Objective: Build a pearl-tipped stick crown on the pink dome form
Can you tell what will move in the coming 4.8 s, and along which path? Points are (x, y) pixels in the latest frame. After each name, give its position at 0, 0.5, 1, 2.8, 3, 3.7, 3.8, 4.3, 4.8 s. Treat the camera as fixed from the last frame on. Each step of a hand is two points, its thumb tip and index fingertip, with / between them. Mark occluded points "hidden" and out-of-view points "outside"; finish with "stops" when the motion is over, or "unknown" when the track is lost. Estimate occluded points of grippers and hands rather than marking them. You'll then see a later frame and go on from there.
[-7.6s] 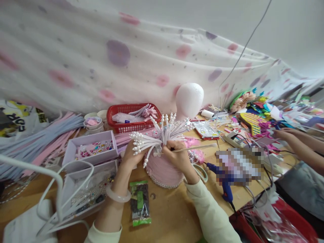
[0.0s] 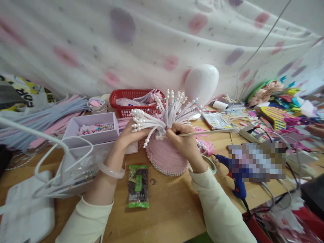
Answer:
thin wooden stick: (207, 132) (209, 131) (206, 135) (204, 132) (219, 136) (231, 151) (227, 160) (162, 189) (162, 189)
left hand: (157, 126)/(161, 125) (156, 128)/(157, 127) (156, 126)/(156, 126) (154, 132)/(157, 128) unknown
right hand: (169, 131)/(178, 138) (169, 130)/(178, 138) (169, 132)/(178, 140) (167, 131)/(178, 138) (181, 123)/(189, 138) (201, 128)/(200, 145) (194, 140)/(194, 153) (175, 184)/(164, 179) (160, 149)/(174, 129)

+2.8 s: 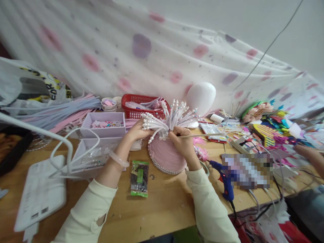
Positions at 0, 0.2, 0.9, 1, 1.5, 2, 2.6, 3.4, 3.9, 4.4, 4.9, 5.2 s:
bunch of white pearl-tipped sticks: (167, 121) (167, 121) (167, 123) (167, 123) (168, 123) (168, 123) (170, 128) (168, 127) (166, 136) (167, 136) (168, 134) (167, 132)
thin wooden stick: (200, 136) (211, 140) (220, 153) (217, 159) (161, 183) stops
blue hot glue gun: (225, 175) (225, 175) (225, 175) (225, 175) (225, 175) (225, 175) (225, 175) (225, 175) (225, 175) (226, 177) (280, 195) (246, 184)
right hand: (169, 132)/(178, 139) (182, 126)/(187, 140) (197, 132)/(195, 146) (191, 140)/(191, 151) (172, 178)/(163, 173) (161, 148)/(175, 133) (175, 155)/(179, 144) (172, 156)/(187, 138) (179, 164)/(187, 143) (222, 179)/(224, 177) (257, 183)/(257, 192) (235, 179)/(224, 186)

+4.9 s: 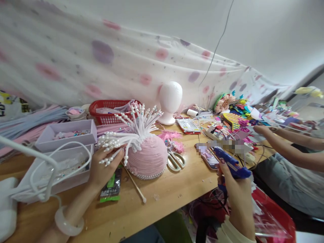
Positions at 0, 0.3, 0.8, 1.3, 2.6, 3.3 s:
blue hot glue gun: (233, 167) (199, 164) (147, 145) (145, 143) (146, 138) (143, 138)
left hand: (121, 150)/(126, 146) (123, 148)/(126, 144) (121, 146)/(125, 142) (121, 149)/(123, 143) (119, 149)/(121, 144) (118, 148)/(118, 143)
right hand: (216, 162)/(219, 170) (188, 160)/(186, 170) (139, 148)/(144, 154) (134, 146)/(141, 151) (135, 143)/(146, 149) (131, 143)/(141, 146)

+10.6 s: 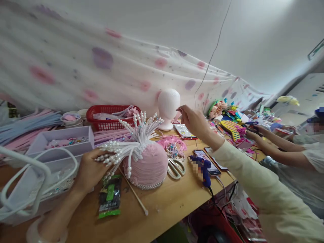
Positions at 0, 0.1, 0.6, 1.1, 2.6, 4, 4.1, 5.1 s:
bunch of white pearl-tipped sticks: (134, 140) (132, 142) (128, 140) (127, 137) (130, 143) (127, 137) (127, 135) (130, 130)
left hand: (115, 158)/(115, 157) (117, 157)/(117, 155) (119, 152)/(123, 147) (118, 150)/(120, 147) (122, 150)/(116, 141) (129, 142)/(124, 135) (128, 140)/(124, 135) (130, 136)/(127, 131)
right hand: (182, 112)/(177, 110) (160, 134)/(155, 123) (124, 147)/(111, 124) unknown

